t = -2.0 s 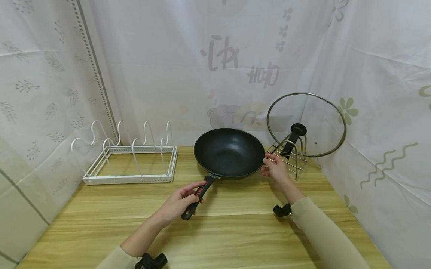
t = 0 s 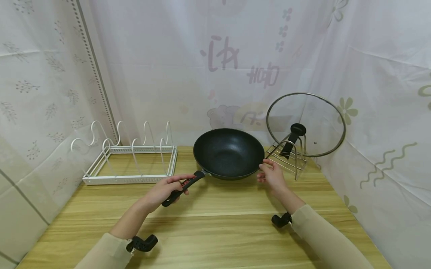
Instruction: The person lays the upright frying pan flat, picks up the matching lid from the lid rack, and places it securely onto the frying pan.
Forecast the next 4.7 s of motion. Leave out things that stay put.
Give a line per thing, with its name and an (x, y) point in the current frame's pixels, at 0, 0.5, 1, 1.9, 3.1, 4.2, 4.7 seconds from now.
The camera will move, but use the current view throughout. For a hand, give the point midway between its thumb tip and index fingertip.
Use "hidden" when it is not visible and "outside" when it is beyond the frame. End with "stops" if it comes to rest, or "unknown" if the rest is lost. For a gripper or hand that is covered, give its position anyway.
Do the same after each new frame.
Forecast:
left hand: (182, 183) (180, 181) (178, 179) (175, 177) stops
right hand: (257, 163) (256, 165) (255, 166) (255, 167) (254, 168) (263, 162) (281, 146)

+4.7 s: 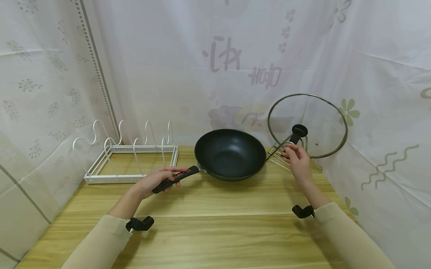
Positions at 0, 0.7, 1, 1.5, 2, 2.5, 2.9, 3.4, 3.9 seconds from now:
right hand: (282, 147) (303, 139) (299, 141) (290, 139) (286, 136) stops

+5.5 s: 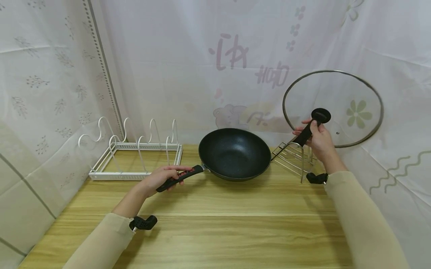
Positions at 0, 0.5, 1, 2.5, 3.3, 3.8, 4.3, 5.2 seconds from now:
glass lid with black handle: (332, 108) (340, 101) (344, 90) (314, 90) (288, 102) (277, 113) (268, 122) (264, 132)
right hand: (304, 121) (310, 114) (316, 107) (296, 104) (276, 116) (268, 123) (262, 129) (257, 133)

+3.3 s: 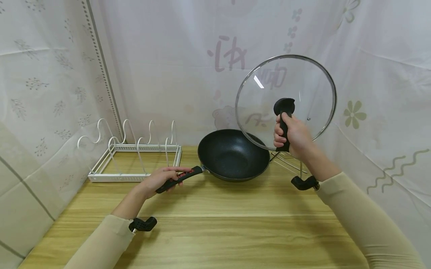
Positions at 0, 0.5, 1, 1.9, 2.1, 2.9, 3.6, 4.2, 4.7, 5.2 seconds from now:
glass lid with black handle: (286, 103) (275, 113) (267, 123) (262, 132) (261, 134) (255, 143) (248, 149) (242, 149) (239, 149) (236, 151)
right hand: (275, 116) (267, 124) (261, 130) (256, 133) (254, 135) (251, 139) (244, 141) (237, 139) (232, 137) (230, 139)

